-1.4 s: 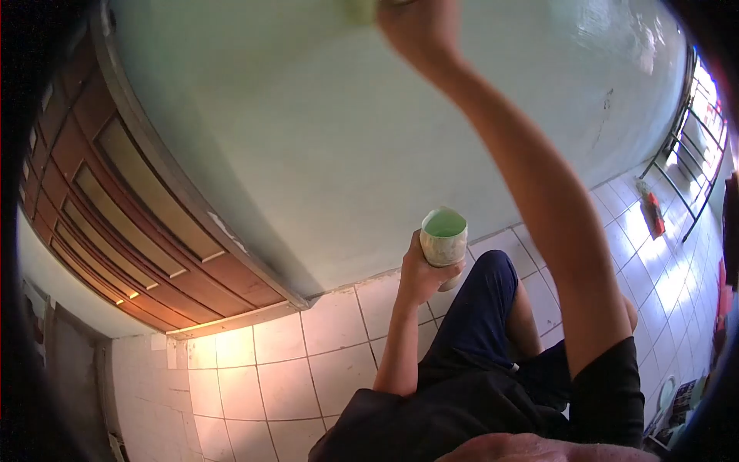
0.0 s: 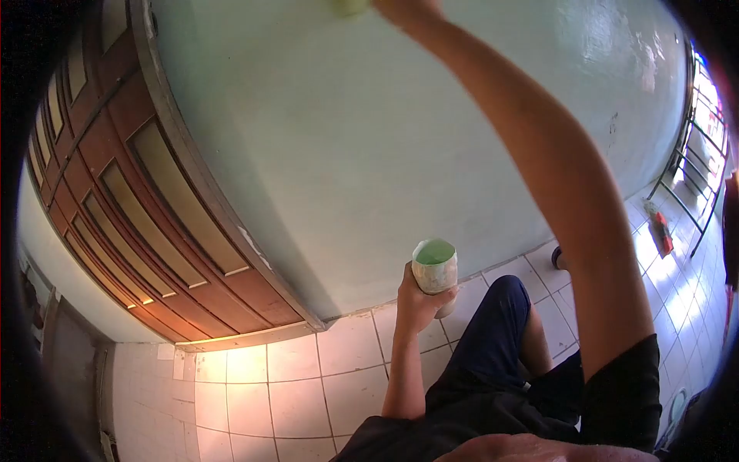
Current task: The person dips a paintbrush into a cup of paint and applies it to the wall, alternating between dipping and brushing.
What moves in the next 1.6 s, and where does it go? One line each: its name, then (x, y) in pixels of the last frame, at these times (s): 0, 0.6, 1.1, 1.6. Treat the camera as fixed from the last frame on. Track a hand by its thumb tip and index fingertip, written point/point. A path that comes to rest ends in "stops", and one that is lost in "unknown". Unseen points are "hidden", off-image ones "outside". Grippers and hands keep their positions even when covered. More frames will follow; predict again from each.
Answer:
paint-stained plastic cup: (434, 269) (447, 271) (453, 274) (459, 274)
paintbrush: (353, 6) (282, 1) outside hidden
left hand: (455, 287)/(428, 262) (467, 290)/(441, 263) (472, 295)/(446, 267) (478, 296)/(453, 267)

